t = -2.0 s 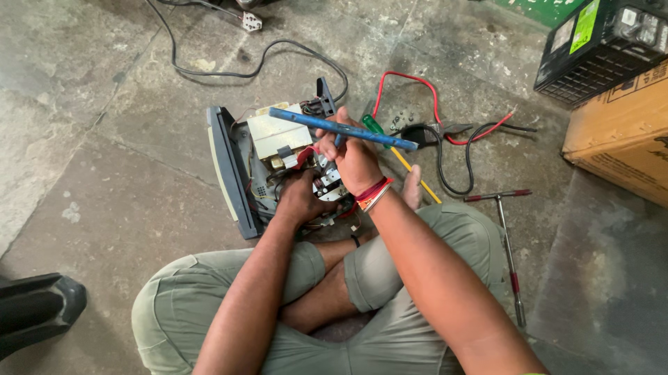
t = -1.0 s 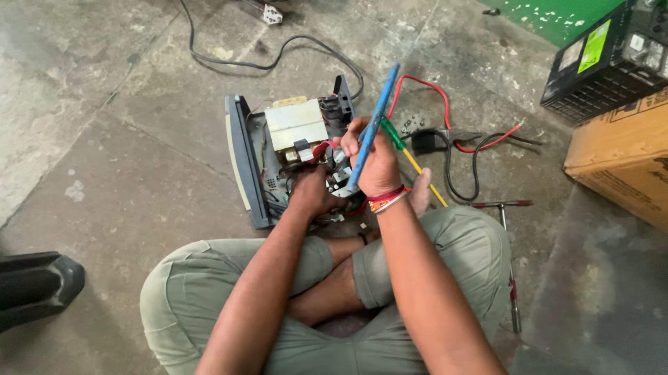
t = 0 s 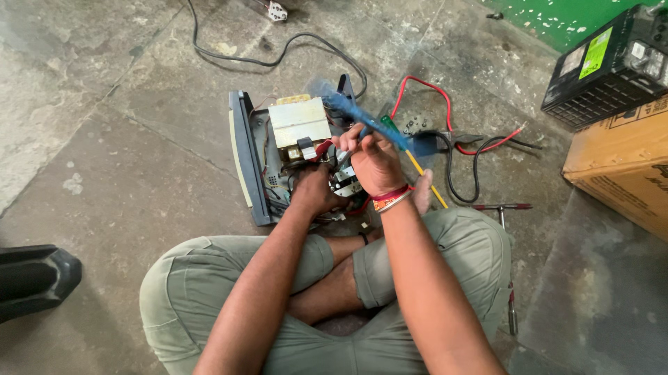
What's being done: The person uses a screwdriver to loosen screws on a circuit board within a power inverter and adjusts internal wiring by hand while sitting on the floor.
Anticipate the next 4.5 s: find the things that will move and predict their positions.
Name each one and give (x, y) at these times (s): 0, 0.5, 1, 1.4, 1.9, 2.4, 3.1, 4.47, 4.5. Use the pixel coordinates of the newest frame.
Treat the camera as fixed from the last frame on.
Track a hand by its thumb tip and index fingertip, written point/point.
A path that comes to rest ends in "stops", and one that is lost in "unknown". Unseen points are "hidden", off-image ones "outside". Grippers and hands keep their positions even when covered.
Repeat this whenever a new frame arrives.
right hand: (373, 141)/(353, 139) (372, 138)/(353, 139) (372, 135)/(352, 128) (376, 119)/(355, 138) (366, 136)/(350, 139) (361, 136)/(347, 131) (370, 134)/(349, 130) (362, 128)/(347, 136) (363, 128)/(348, 138)

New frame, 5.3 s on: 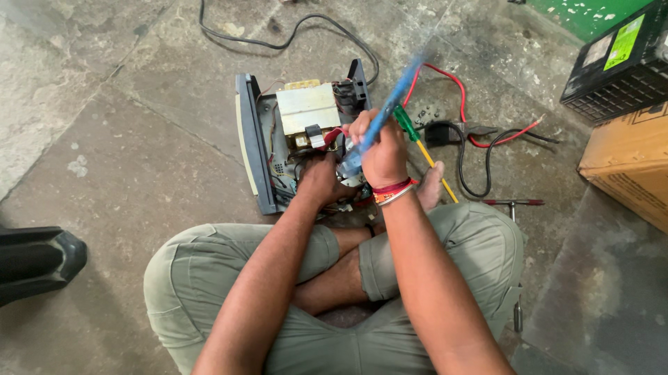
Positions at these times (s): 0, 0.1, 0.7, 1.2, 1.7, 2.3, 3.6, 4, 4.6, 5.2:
blue T-handle socket wrench: (382, 117) (380, 109) (376, 110) (378, 114) (375, 116) (367, 111) (377, 114) (370, 111) (368, 113) (389, 113)
right hand: (388, 111)/(366, 126) (386, 118)/(363, 115) (387, 120)/(362, 119) (390, 110)/(358, 125) (377, 113)/(362, 128) (378, 123)/(359, 115) (383, 121)/(361, 126) (379, 119)/(357, 120) (375, 121)/(356, 122) (388, 113)/(369, 132)

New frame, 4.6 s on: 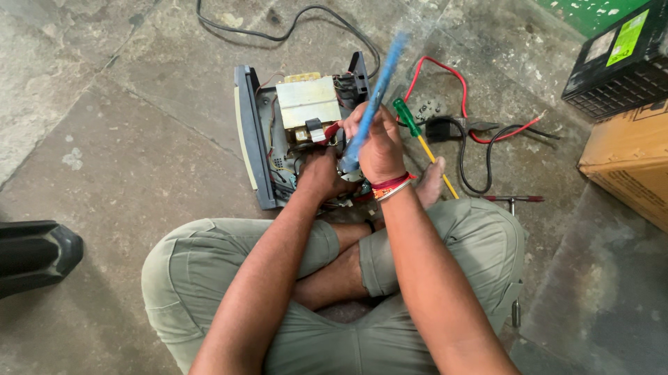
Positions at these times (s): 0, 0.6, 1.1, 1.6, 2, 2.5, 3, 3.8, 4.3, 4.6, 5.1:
blue T-handle socket wrench: (373, 107) (394, 108) (507, 64) (538, 80) (554, 97) (578, 77) (489, 117) (480, 148) stops
left hand: (356, 191)/(334, 155) (355, 190)/(334, 153) (353, 189)/(334, 153) (357, 191)/(336, 155) (351, 163)/(341, 158) (337, 161)/(336, 155) (343, 158)/(340, 160) (333, 148)/(333, 153) (339, 159)/(338, 157) (341, 159)/(337, 155) (338, 154)/(337, 152)
right hand: (378, 116)/(359, 117) (392, 108)/(372, 127) (515, 58)/(471, 93) (550, 75)/(536, 71) (542, 94)/(548, 89) (593, 59)/(577, 53) (488, 132)/(481, 131) (372, 142)/(375, 133) (343, 154)/(346, 153) (341, 151)/(345, 148) (337, 150)/(337, 137)

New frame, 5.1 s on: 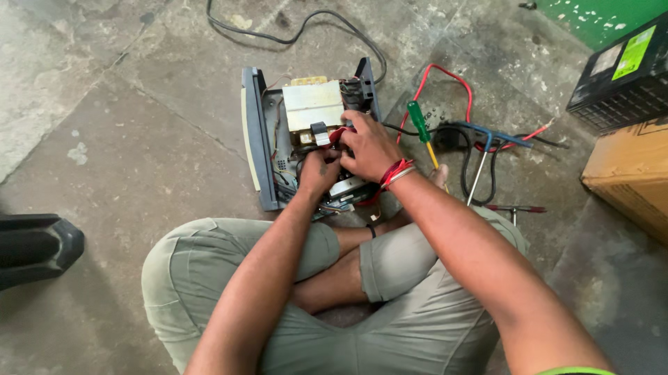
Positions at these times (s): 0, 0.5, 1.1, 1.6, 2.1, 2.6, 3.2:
green circuit board with heat sinks: (347, 184) (347, 184) (347, 184) (342, 185) (335, 192) (324, 200) (332, 195)
left hand: (342, 158)/(341, 156) (349, 158)/(342, 162) (339, 160)/(338, 155) (335, 190)/(321, 175) (312, 213)/(319, 205) (290, 181)/(285, 169) (283, 165)/(276, 150)
right hand: (342, 154)/(342, 141) (443, 81)/(448, 81) (427, 92)/(434, 90) (352, 189)/(337, 172) (342, 184)/(325, 167) (350, 190)/(332, 171) (357, 198)/(335, 168)

